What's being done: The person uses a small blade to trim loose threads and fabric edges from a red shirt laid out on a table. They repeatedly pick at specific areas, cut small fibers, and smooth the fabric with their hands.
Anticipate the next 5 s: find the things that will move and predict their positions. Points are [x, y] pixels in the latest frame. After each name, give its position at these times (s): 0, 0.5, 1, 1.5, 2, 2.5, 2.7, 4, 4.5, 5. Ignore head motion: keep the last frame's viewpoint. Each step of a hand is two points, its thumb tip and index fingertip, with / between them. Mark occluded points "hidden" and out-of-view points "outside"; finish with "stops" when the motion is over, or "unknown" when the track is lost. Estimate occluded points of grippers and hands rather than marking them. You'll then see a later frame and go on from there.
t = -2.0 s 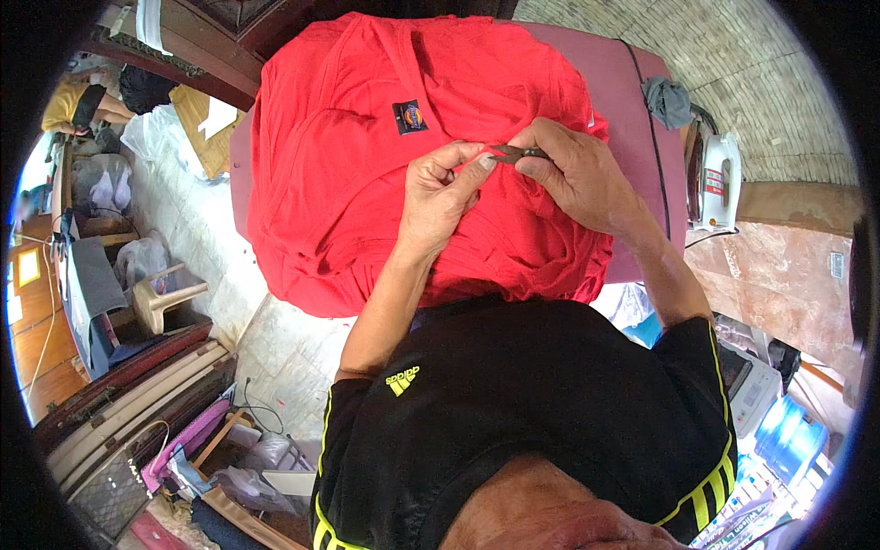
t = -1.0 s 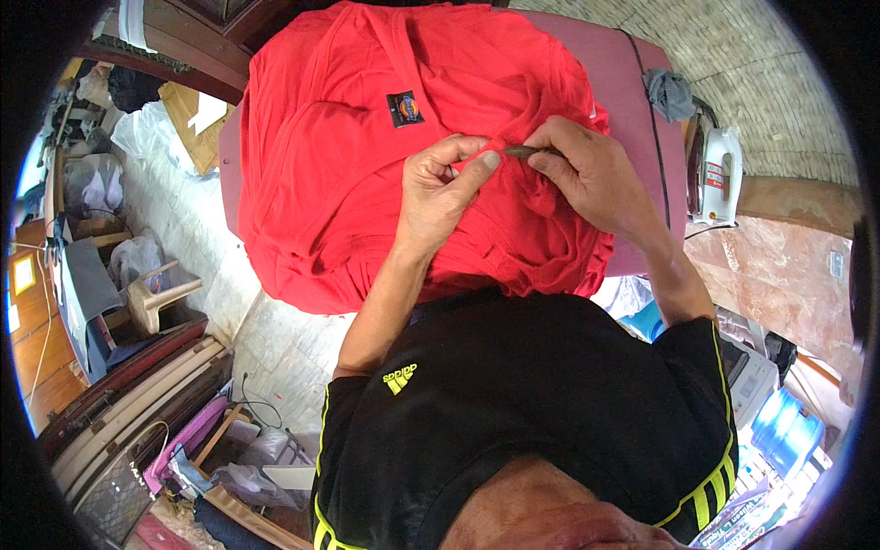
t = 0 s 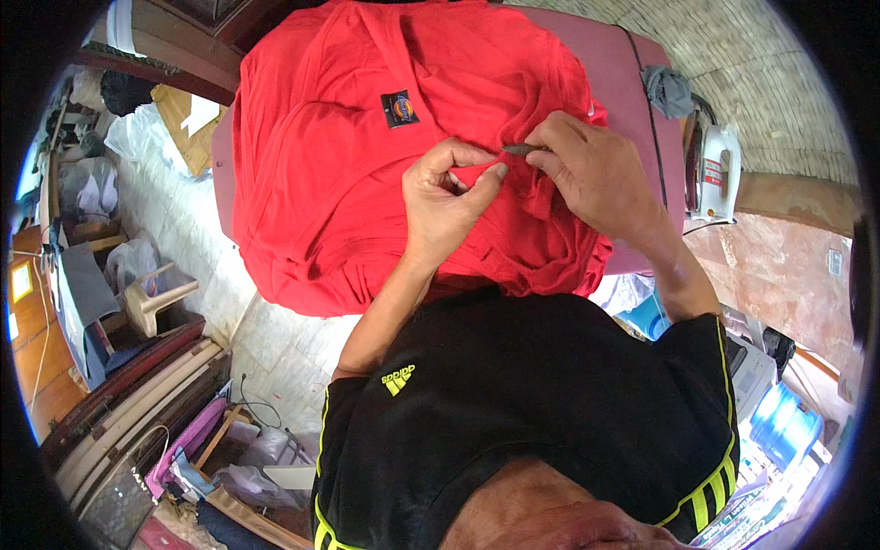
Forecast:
metal thread snips: [523, 148] [533, 132] [541, 172] [550, 179] [534, 187] [473, 185] [473, 186] [564, 213] [542, 212] [518, 215]
red shirt: [418, 154] [427, 152] [432, 155] [444, 162] [437, 174] [418, 169] [413, 172] [445, 172] [433, 168] [430, 170]
left hand: [497, 170]/[488, 165] [492, 170]/[485, 157] [447, 159]/[444, 145] [484, 192]/[486, 172] [448, 199]/[450, 201] [435, 183]/[433, 194] [434, 194]/[432, 203] [489, 230]/[488, 208] [488, 210]/[492, 208] [489, 215]/[489, 215]
right hand: [530, 160]/[539, 146] [544, 153]/[543, 133] [524, 183]/[528, 148] [525, 186]/[533, 158] [530, 188]/[527, 167] [478, 201]/[490, 181] [484, 196]/[492, 179] [553, 219]/[552, 190] [545, 231]/[548, 203] [540, 226]/[540, 214]

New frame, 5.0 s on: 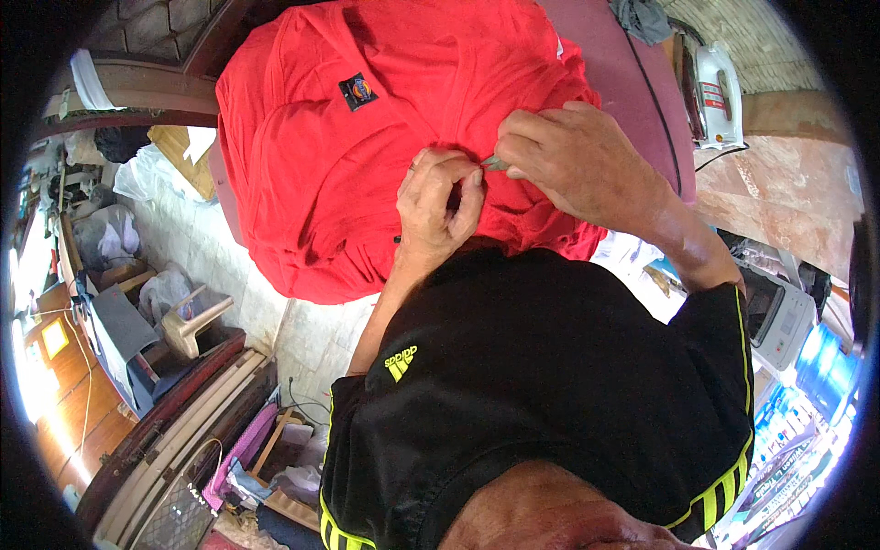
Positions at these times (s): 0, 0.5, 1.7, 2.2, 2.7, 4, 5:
metal thread snips: [496, 164] [493, 169] [502, 171] [481, 94] [516, 106] [489, 73] outside
red shirt: [403, 140] [402, 142] [399, 142] [394, 126] [409, 115] stops
left hand: [474, 172]/[470, 171] [465, 183]/[461, 183] [477, 203]/[474, 200] [460, 156]/[439, 127] [435, 101]/[441, 96] [466, 98]/[460, 83] [427, 75]/[430, 69]
right hand: [522, 170]/[520, 159] [520, 175]/[519, 166] [525, 178]/[515, 161] [487, 113]/[474, 96] [531, 90]/[512, 81] [497, 80]/[499, 73] [515, 10]/outside

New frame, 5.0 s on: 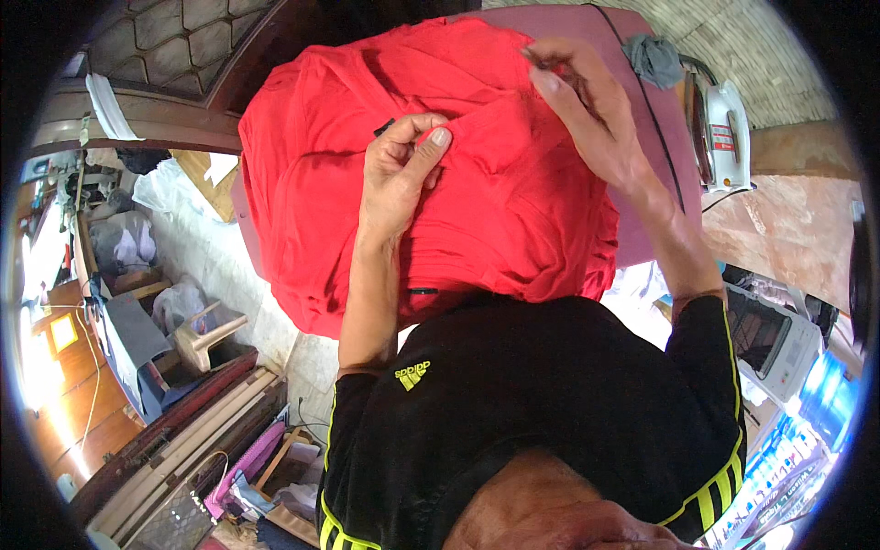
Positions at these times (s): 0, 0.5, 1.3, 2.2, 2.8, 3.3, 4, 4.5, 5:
metal thread snips: [540, 62] [507, 160] [546, 137] [543, 87] [512, 64] [611, 145] [566, 225] [515, 214] [514, 231]
left hand: [444, 137]/[447, 130] [435, 127]/[440, 107] [430, 118]/[442, 107] [467, 120]/[476, 113] [472, 115]/[490, 119] [474, 200]/[466, 185] [481, 217]/[468, 204] [488, 235]/[478, 224] [361, 95]/[342, 76]
right hand: [530, 79]/[533, 56] [488, 190]/[498, 151] [527, 176]/[504, 141] [532, 110]/[530, 109] [509, 81]/[516, 96] [577, 157]/[576, 145] [546, 237]/[547, 211] [505, 243]/[516, 210] [521, 238]/[516, 218]

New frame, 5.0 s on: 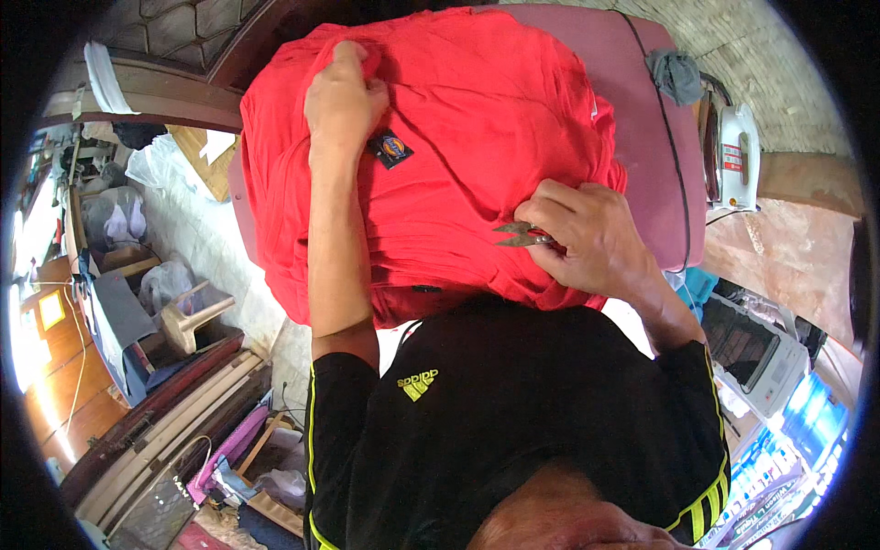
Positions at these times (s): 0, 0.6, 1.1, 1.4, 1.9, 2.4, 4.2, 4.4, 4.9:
metal thread snips: [527, 235] [562, 281] [555, 281] [557, 286] [426, 172] [269, 154] [548, 296] [552, 293] [537, 319]
red shirt: [433, 165] [427, 183] [431, 191] [429, 187] [407, 196] [396, 193] [425, 185] [432, 184] [439, 186]
left hand: [375, 78]/[356, 56] [327, 241]/[317, 230] [421, 250]/[423, 229] [418, 258]/[418, 244] [333, 221]/[306, 232] [300, 227]/[302, 212] [286, 229]/[274, 212] [274, 228]/[269, 216] [409, 263]/[400, 231]
right hand: [533, 243]/[531, 222] [574, 284]/[565, 272] [568, 284]/[557, 270] [560, 285]/[559, 273] [406, 203]/[391, 185] [265, 183]/[268, 165] [541, 302]/[541, 275] [548, 296]/[546, 272] [555, 305]/[541, 292]

